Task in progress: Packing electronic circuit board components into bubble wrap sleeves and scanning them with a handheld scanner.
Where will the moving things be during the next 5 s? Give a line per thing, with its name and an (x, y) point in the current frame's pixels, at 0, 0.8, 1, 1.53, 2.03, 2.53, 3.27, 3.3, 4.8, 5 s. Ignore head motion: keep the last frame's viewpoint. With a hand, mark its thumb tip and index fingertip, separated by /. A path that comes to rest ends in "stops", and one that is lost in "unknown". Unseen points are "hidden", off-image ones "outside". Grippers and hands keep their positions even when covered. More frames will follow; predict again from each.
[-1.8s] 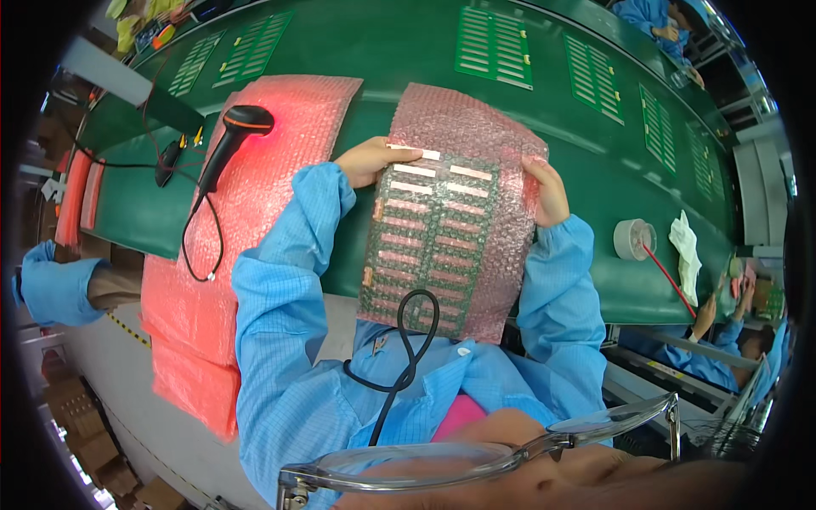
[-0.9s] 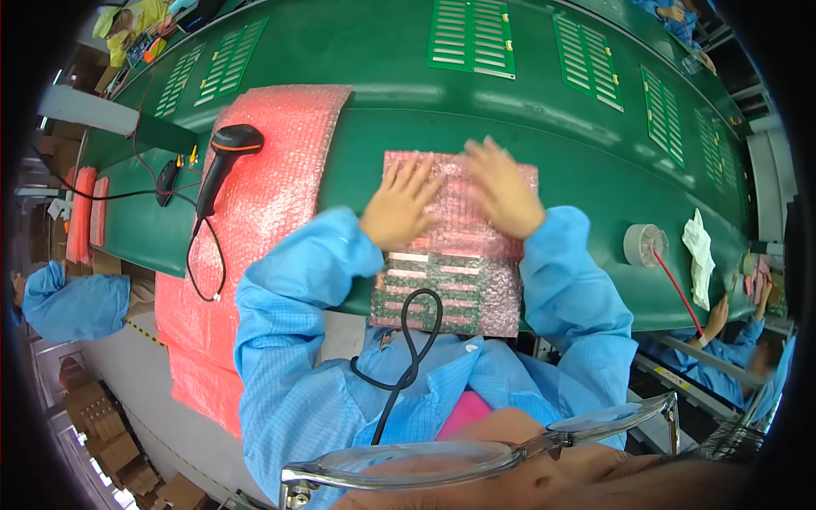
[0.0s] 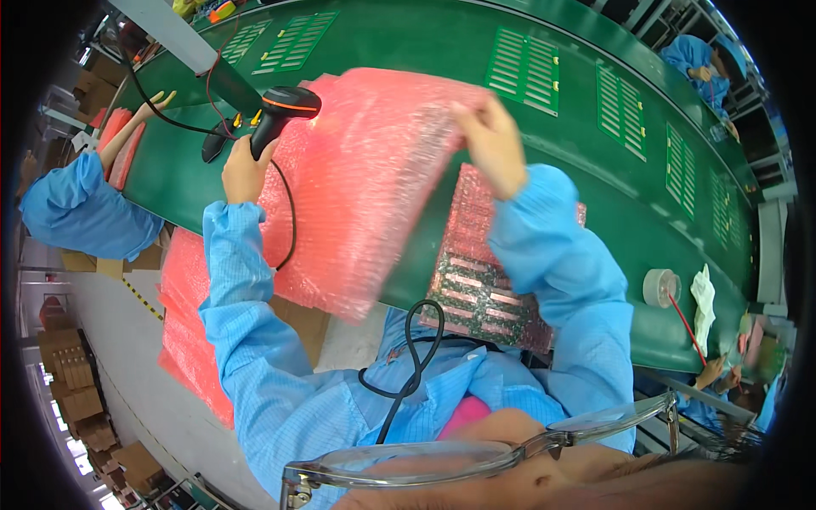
black and orange handheld barcode scanner: (278, 115) (294, 135) stops
pink bubble wrap sleeve: (383, 185) (459, 204) (459, 198) (489, 225) (489, 233) (504, 236) (473, 230) (473, 229) (469, 262) (462, 272)
green slotted circuit board: (524, 70) (504, 65) (489, 62) (582, 103) (564, 300) (538, 227) (454, 249) (455, 248) (447, 269) (443, 270)
left hand: (277, 143)/(255, 140) (495, 270)/(504, 243) (488, 270)/(490, 250) (484, 229)/(477, 212) (508, 195)/(519, 187) (541, 237)/(563, 210) (457, 165)/(445, 136) (436, 157)/(419, 132) (409, 210)/(403, 210) (411, 228)/(402, 194)
right hand: (451, 107)/(456, 115) (520, 77)/(547, 83) (500, 75)/(516, 79) (634, 110)/(626, 97) (609, 315)/(604, 284) (559, 223)/(552, 206) (484, 285)/(484, 266) (483, 287)/(484, 265) (558, 202)/(538, 181) (523, 228)/(529, 209)

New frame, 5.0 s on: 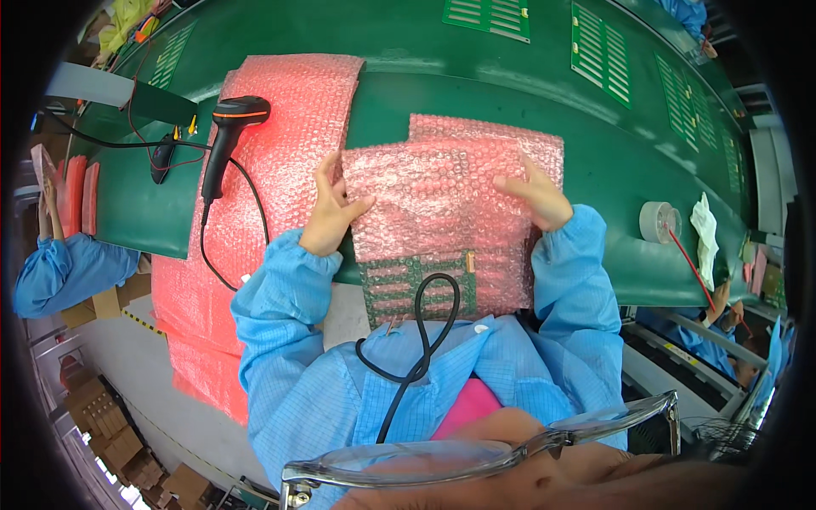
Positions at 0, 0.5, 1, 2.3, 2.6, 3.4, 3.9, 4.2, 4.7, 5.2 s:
black and orange handheld barcode scanner: (229, 131) (229, 131) (229, 131) outside outside outside (584, 1) (637, 36) (612, 20) (620, 31)
pink bubble wrap sleeve: (442, 229) (432, 141) (472, 182) (480, 183) stops
left hand: (373, 200)/(357, 164) (325, 240)/(329, 202) (397, 212)/(424, 201) outside outside outside (564, 5)/outside (622, 39)/(627, 25) (598, 27)/(602, 11) (619, 39)/(622, 24)
right hand: (499, 177)/(503, 154) (541, 235)/(540, 200) (536, 210)/(534, 204) (385, 216)/(371, 190) (385, 212)/(373, 193) (395, 223)/(384, 213) (392, 205)/(385, 203) (433, 192)/(426, 193) (441, 189)/(437, 186) (431, 173)/(430, 170)

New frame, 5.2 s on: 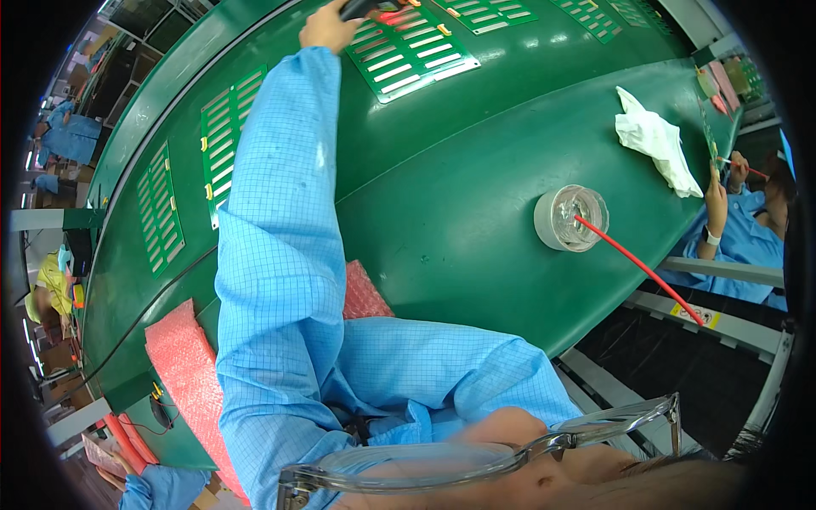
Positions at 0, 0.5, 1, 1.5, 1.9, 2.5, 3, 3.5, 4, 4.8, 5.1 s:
black and orange handheld barcode scanner: (366, 6) (486, 10) (99, 295) (167, 438) (170, 447) (180, 414) stops
pink bubble wrap sleeve: (189, 380) (189, 380) (189, 380) (228, 382) (214, 429) (275, 421) (274, 376) (272, 378) (282, 384) (288, 416) (285, 412)
green slotted circuit board: (488, 11) (488, 11) (488, 11) (488, 11) (488, 11) (488, 11) outside outside outside (368, 342) (370, 318)
left hand: (372, 16)/outside (467, 12)/outside (98, 331)/(78, 289) (185, 459)/(165, 451) (188, 459)/(170, 456) (257, 443)/(227, 434) (333, 405)/(300, 395) (314, 401)/(299, 399) (324, 394)/(299, 390) (270, 409)/(246, 399) (244, 405)/(235, 400)
right hand: (297, 360)/(297, 354) (309, 346)/(307, 340) (279, 405)/(271, 404) (193, 300)/(206, 281) (152, 343)/(148, 333) (391, 82)/(419, 69) (417, 27)/(424, 28) (418, 28)/(424, 23) outside (410, 339)/(446, 314) (419, 295)/(442, 283)

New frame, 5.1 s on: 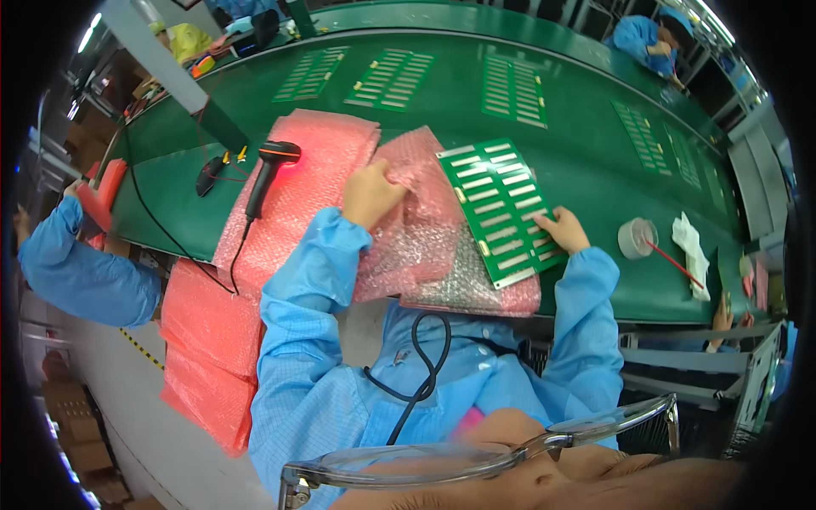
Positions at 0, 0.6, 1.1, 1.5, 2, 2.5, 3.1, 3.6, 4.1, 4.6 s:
pink bubble wrap sleeve: (411, 217) (442, 208) (452, 194) (453, 211) (488, 201) (480, 230) (435, 240) (456, 244) stops
green slotted circuit board: (502, 212) (585, 233) (561, 289) (549, 259) (508, 209) (454, 237) (417, 244) (429, 264) (433, 255) (435, 250)
left hand: (400, 182)/(388, 178) (430, 167)/(425, 153) (456, 134)/(448, 130) (465, 163)/(461, 154) (493, 222)/(491, 204) (523, 212)/(517, 182) (392, 204)/(396, 208) (405, 192)/(416, 184) stops
right hand: (539, 215)/(549, 221) (602, 258)/(598, 235) (579, 279)/(568, 254) (570, 245)/(563, 226) (528, 208)/(531, 187) (467, 263)/(459, 236) (476, 272)/(459, 235) (539, 189)/(515, 188) (532, 206)/(515, 214) (524, 208)/(517, 199)

